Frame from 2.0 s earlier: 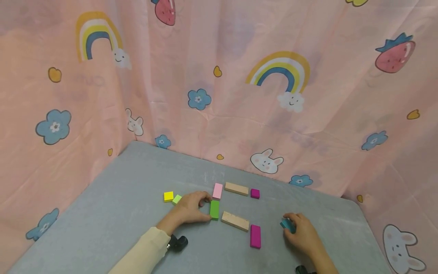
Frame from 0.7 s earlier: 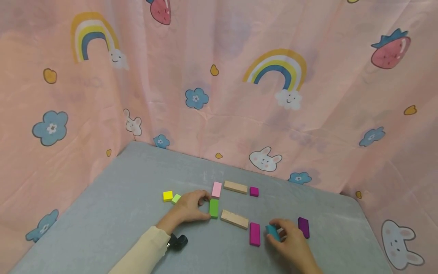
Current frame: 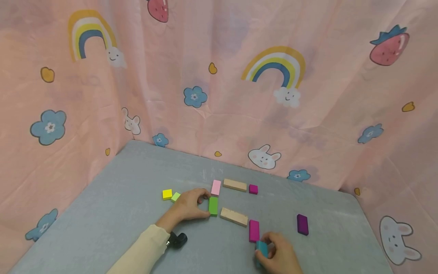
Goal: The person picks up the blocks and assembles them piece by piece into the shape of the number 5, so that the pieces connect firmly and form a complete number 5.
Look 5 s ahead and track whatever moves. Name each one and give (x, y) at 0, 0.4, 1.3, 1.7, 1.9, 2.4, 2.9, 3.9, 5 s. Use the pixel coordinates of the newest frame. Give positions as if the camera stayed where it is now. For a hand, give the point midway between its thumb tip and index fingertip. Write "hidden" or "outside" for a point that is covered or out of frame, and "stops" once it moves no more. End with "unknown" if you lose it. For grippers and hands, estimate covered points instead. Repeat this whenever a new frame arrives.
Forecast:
blue rectangular block: (263, 249) (256, 256) (252, 260) (252, 260) (252, 258) (249, 259) stops
right hand: (264, 245) (257, 251) (255, 256) (256, 258) (256, 257) (254, 257) (254, 257) (254, 253) (299, 218)

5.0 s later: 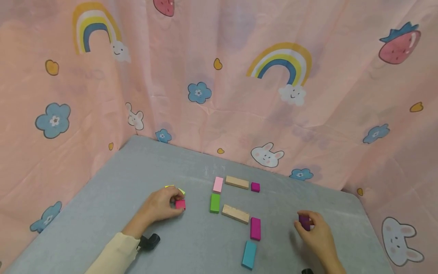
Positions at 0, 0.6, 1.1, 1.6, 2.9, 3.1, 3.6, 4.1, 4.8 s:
purple rectangular block: (305, 222) (305, 222) (305, 222) (301, 221) (254, 235) (249, 239) (240, 246) (232, 253) (229, 257)
right hand: (301, 217) (307, 221) (308, 221) (304, 221) (259, 235) (253, 240) (243, 247) (235, 253) (231, 258)

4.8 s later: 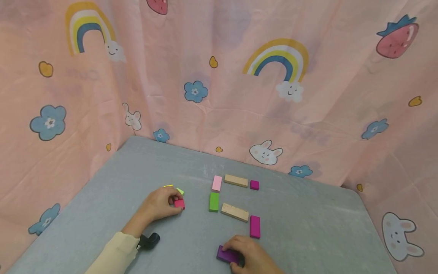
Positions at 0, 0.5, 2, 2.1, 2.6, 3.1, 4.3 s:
small coral-pink square block: (179, 204) (179, 204) (183, 209) (183, 210) (189, 222) (199, 242) (201, 253)
left hand: (188, 204) (188, 204) (192, 209) (192, 211) (198, 221) (208, 241) (208, 241)
right hand: (231, 256) (230, 259) (234, 256) (238, 250) (261, 225) stops

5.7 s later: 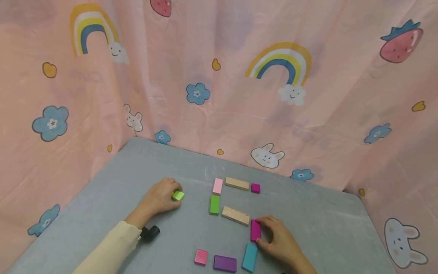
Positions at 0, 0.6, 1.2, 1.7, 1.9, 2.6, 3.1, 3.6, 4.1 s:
small light green square block: (178, 196) (185, 212) (185, 240) (186, 246) stops
small yellow square block: (169, 192) (169, 192) (169, 192) (169, 192) (169, 192) (169, 192) (169, 192) (183, 214) (190, 227)
left hand: (187, 196) (194, 212) (195, 241) (196, 248) (196, 246) (178, 190) (178, 193) (191, 213) (199, 226)

